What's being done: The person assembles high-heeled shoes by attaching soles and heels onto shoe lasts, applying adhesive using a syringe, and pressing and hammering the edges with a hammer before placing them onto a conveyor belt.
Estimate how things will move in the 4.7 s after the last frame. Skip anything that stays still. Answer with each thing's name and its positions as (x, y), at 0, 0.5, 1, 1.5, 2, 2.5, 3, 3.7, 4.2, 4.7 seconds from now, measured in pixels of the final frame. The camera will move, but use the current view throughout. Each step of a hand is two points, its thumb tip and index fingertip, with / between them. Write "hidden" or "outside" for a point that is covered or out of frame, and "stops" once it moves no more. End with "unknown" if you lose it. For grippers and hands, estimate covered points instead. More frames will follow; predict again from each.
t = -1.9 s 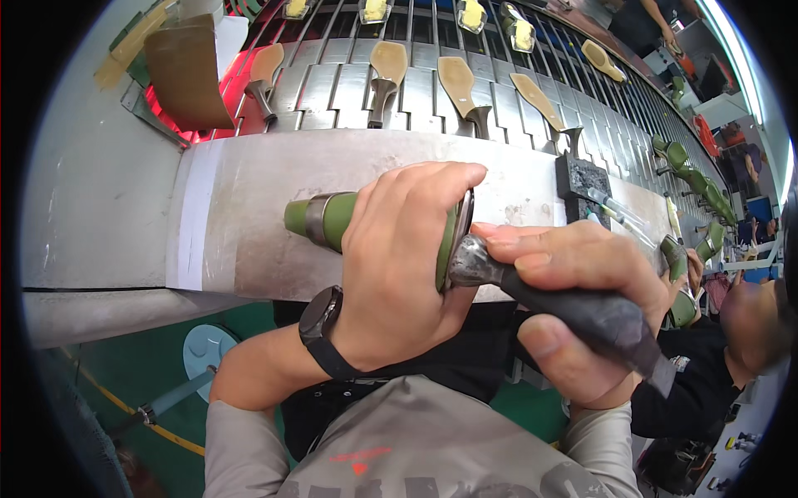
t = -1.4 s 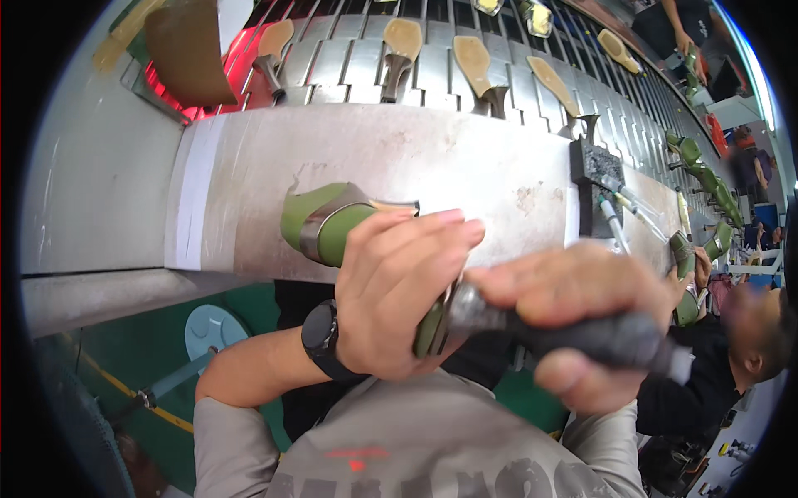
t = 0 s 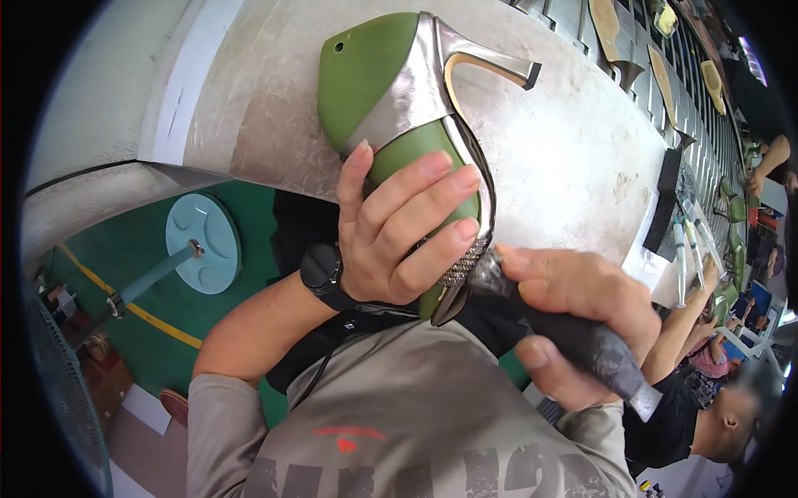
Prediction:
dark cobbler's hammer: (567, 330) (484, 371) (579, 306) (677, 304) (548, 381) (618, 211) (601, 138) (643, 133) (593, 106) (621, 102)
silver high-heeled shoe on green last: (414, 143) (419, 140) (414, 162) (429, 158) (420, 139) (424, 166) (426, 175) (438, 147) (443, 182) (441, 151)
left hand: (457, 228)/(465, 221) (466, 227)/(472, 218) (458, 243)/(468, 234) (467, 232)/(476, 230) (482, 237)/(484, 210) (470, 237)/(480, 236) (486, 255)/(494, 250) (453, 207)/(492, 163) (444, 155)/(472, 34) (460, 179)/(523, 35)
right hand: (508, 340)/(526, 285) (438, 364)/(443, 334) (535, 314)/(557, 253) (670, 348)/(666, 263) (498, 369)/(506, 334) (586, 213)/(568, 181) (566, 124)/(543, 129) (688, 102)/(639, 80) (615, 51)/(569, 62) (632, 53)/(588, 73)

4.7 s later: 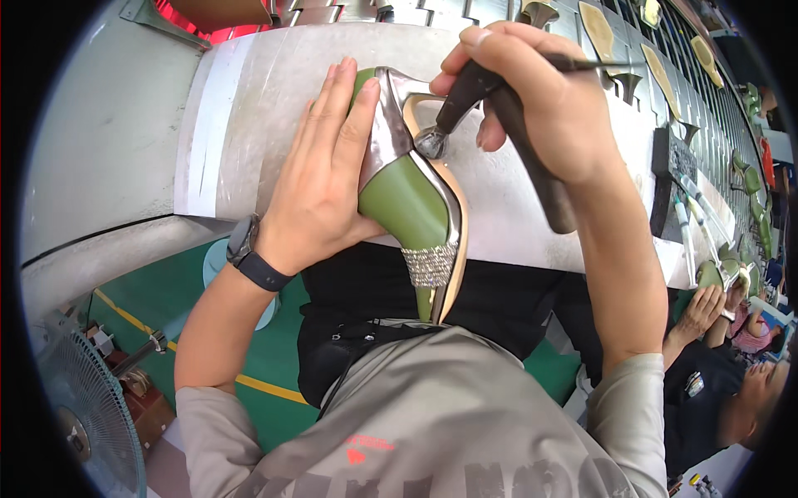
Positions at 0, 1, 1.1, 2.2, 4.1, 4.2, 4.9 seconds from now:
dark cobbler's hammer: (499, 87) (601, 167) stops
silver high-heeled shoe on green last: (401, 181) (378, 68) (396, 61) outside stops
green last with silver upper: (648, 11) (648, 11) (648, 11) (648, 11) (224, 160) (238, 164) (271, 175)
tan sole with silver heel: (660, 78) (660, 78) (660, 78) (651, 74) (466, 162) (470, 162) (503, 107)
left hand: (399, 204)/(383, 72) (325, 21)/outside outside (411, 213)/(400, 197) (190, 177)/(214, 107) (193, 171)/(229, 110) (209, 172)/(264, 114)
right hand: (472, 37)/(453, 76) (522, 244)/(554, 158) (486, 230)/(538, 135) (671, 114)/(673, 108) (462, 107)/(412, 127) (480, 108)/(433, 124) (544, 77)/(552, 88)

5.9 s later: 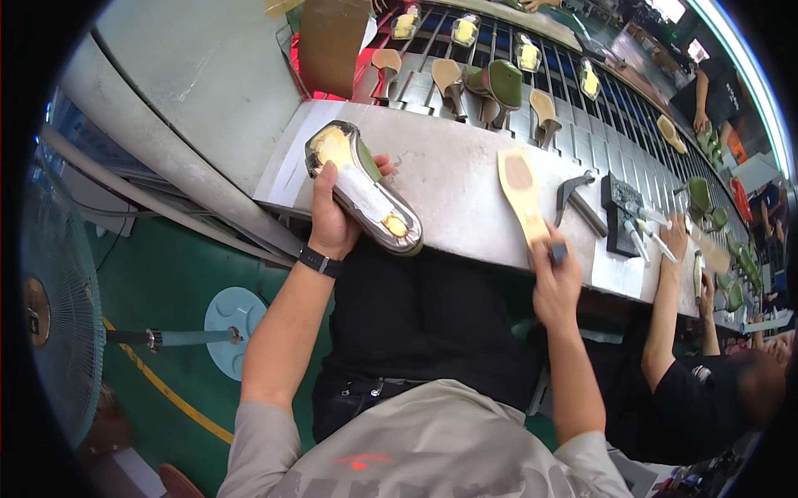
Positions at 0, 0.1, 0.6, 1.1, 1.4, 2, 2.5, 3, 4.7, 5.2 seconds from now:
green last with silver upper: (362, 189) (370, 187) (427, 187) (452, 231) (433, 290) (418, 299) (471, 270) (485, 248) (477, 186) (486, 186)
tan sole with silver heel: (527, 205) (531, 244) (538, 269) (492, 242) (485, 246) (480, 245) (508, 214) (528, 193) (493, 154) (493, 152)
left hand: (318, 156)/(369, 144) (333, 153)/(376, 140) (419, 112)/(434, 77) (481, 147)/(489, 121) (498, 256)/(499, 160) (483, 235)/(492, 162) (512, 215)/(518, 134) (488, 82)/(527, 98) (483, 155)/(486, 105) (491, 167)/(484, 114)
right hand: (537, 243)/(539, 229) (555, 283)/(548, 266) (526, 265)/(509, 263) (490, 242)/(455, 249) (477, 264)/(467, 293) (471, 269)/(465, 298) (519, 225)/(484, 218) (538, 154)/(498, 179) (493, 173)/(467, 178) (489, 178)/(466, 181)

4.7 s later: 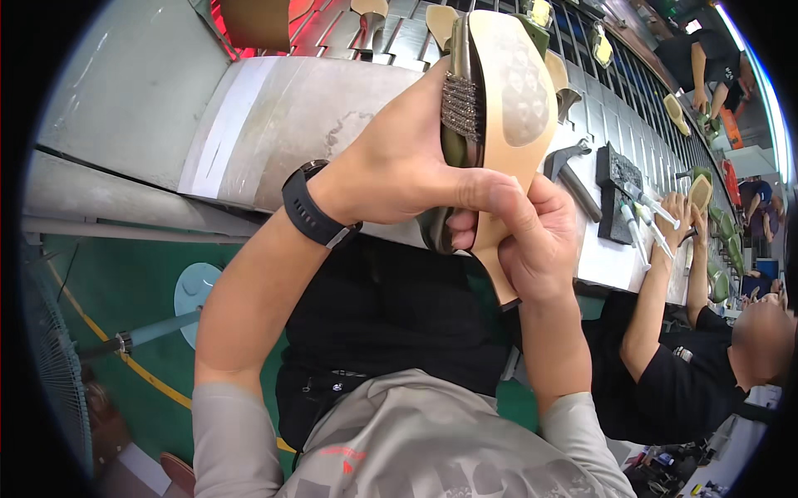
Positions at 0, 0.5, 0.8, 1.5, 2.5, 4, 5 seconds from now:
green last with silver upper: (458, 137) (458, 136) (370, 204) (371, 256) (442, 198) (439, 209) (440, 198)
tan sole with silver heel: (511, 143) (507, 137) (434, 170) (351, 323) (450, 167) (467, 221) (479, 205)
left hand: (524, 184)/(509, 72) (521, 183)/(504, 84) (438, 291)/(436, 100) (376, 371)/(358, 215) (415, 210)/(425, 144) (471, 116)/(483, 158) (510, 107)/(502, 123)
right hand: (513, 178)/(472, 175) (504, 181)/(469, 175) (462, 232)/(458, 224) (394, 325)/(419, 328) (502, 288)/(511, 253) (493, 233)/(450, 221) (507, 138)/(496, 171)

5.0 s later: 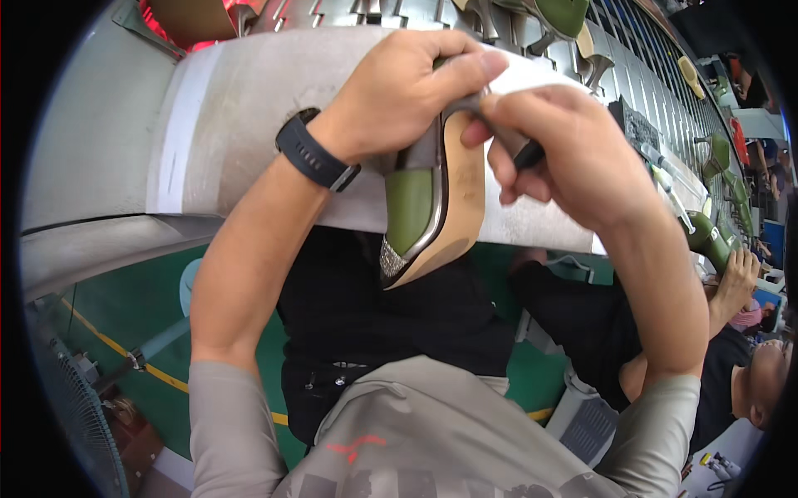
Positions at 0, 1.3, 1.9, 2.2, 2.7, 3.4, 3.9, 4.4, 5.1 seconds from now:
dark cobbler's hammer: (582, 133) (582, 133) (582, 133) (582, 133) (582, 133) (582, 133) (582, 133) (582, 133) (599, 193)
green last with silver upper: (414, 181) (434, 189) (442, 138) (423, 141) (414, 139) (428, 127) (433, 122) (454, 115) (461, 123)
tan sole with silver heel: (461, 187) (483, 179) (446, 171) (425, 172) (418, 177) (447, 160) (442, 158) (463, 153) (468, 157)
left hand: (491, 57)/(486, 79) (511, 58)/(500, 68) (405, 207)/(394, 122) (415, 209)/(402, 129) (424, 208)/(406, 137) (423, 203)/(430, 128) (431, 197)/(438, 114) (452, 199)/(444, 108) (457, 161)/(468, 78)
right hand: (489, 99)/(479, 143) (461, 139)/(462, 110) (439, 177)/(443, 102) (418, 186)/(426, 117) (417, 185)/(428, 118) (450, 163)/(445, 108) (443, 163)/(442, 96) (482, 146)/(488, 74) (545, 176)/(569, 130)

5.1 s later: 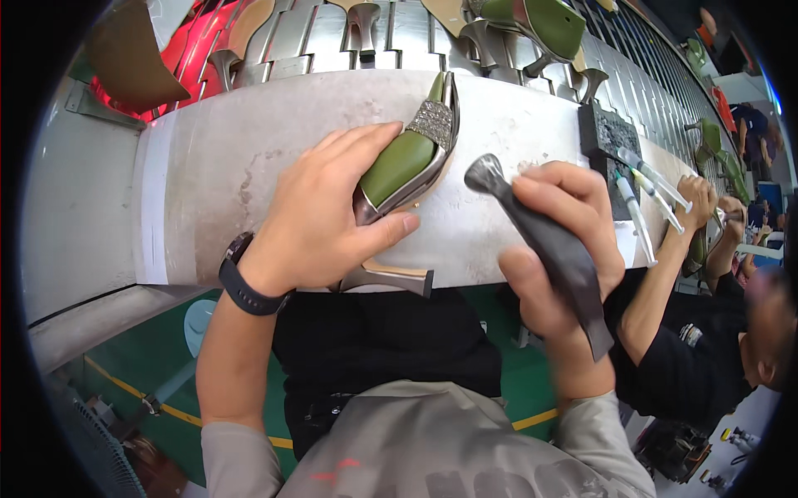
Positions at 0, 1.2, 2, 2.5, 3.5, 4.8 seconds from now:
dark cobbler's hammer: (549, 243) (418, 294) (459, 322) (515, 292) (548, 118) outside
green last with silver upper: (393, 174) (405, 168) (389, 211) (419, 203) (427, 204) (307, 252)
tan sole with silver heel: (405, 212) (400, 216) (391, 245) (436, 216) (444, 199) (437, 254)
left hand: (395, 216)/(395, 120) (383, 157)/(389, 135) (374, 190)/(386, 167) (425, 228)/(434, 119) (422, 246)/(438, 119) (463, 259)/(473, 118)
right hand: (484, 230)/(508, 171) (406, 264)/(416, 224) (407, 303)/(410, 263) (464, 271)/(489, 227) (507, 129)/(491, 114) (479, 461)/(502, 469)

